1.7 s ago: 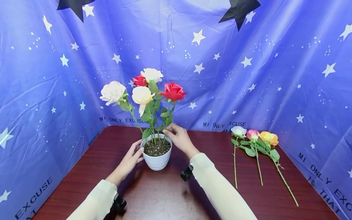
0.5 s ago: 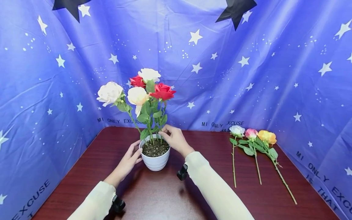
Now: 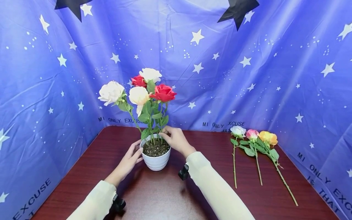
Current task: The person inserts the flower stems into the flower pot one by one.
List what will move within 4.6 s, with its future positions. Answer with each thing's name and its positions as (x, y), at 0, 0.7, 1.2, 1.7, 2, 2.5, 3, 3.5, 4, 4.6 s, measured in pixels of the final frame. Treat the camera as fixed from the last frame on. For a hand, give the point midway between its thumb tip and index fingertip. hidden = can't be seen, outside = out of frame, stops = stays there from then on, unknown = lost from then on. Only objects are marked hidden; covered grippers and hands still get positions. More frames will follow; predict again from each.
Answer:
right hand: (163, 135) (164, 136) (163, 136) (162, 135) (164, 135) (173, 137) (188, 141) (206, 144) (224, 147) (236, 158)

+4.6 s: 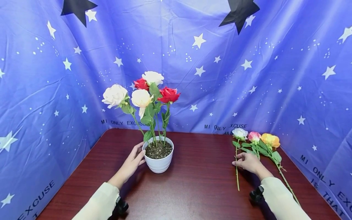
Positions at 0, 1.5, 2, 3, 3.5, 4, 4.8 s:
white rose: (236, 154) (234, 154) (232, 146) (221, 119) (205, 107) (186, 97) (158, 105)
right hand: (238, 160) (236, 166) (234, 159) (220, 140) (203, 132) (180, 128) (155, 134)

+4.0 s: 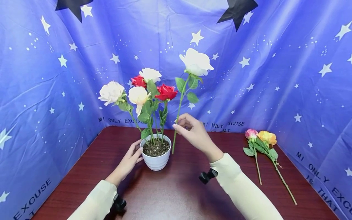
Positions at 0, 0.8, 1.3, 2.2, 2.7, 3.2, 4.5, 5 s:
white rose: (183, 94) (155, 102) (147, 106) (148, 113) (146, 115) (144, 113) stops
right hand: (177, 125) (152, 131) (148, 132) (148, 137) (146, 139) (146, 138) (149, 138) (156, 140)

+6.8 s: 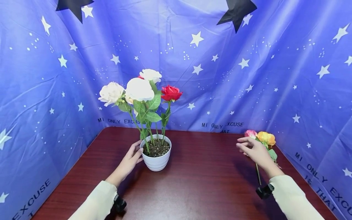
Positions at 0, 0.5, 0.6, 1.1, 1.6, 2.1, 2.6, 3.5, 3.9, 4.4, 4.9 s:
pink rose: (254, 149) (254, 149) (254, 149) (254, 153) (254, 153) (253, 150) (247, 138) (221, 117) (206, 113) (186, 113) (168, 114)
right hand: (240, 144) (254, 150) (256, 152) (258, 158) (258, 161) (256, 158) (249, 149) (223, 134) (206, 132) (183, 128) (167, 126)

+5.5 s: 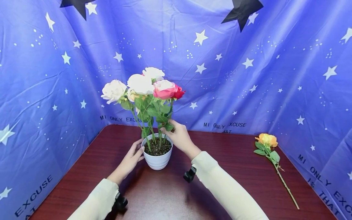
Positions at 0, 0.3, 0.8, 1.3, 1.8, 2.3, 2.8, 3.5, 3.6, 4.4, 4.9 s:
pink rose: (162, 115) (161, 116) (159, 117) (157, 120) stops
right hand: (164, 126) (164, 129) (161, 131) (160, 135) (158, 134) (158, 135) (160, 138) (159, 138) (159, 138) (173, 141) (189, 143)

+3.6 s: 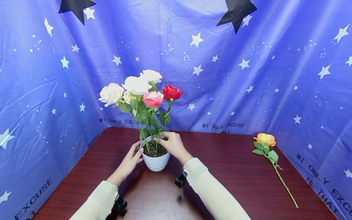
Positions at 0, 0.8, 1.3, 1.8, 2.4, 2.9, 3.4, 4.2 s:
yellow-orange rose: (273, 165) (273, 165) (273, 165) (273, 165) (273, 165) (273, 165) (268, 162) (262, 159)
right hand: (158, 140) (171, 142) (187, 144) (217, 147) (267, 158) unknown

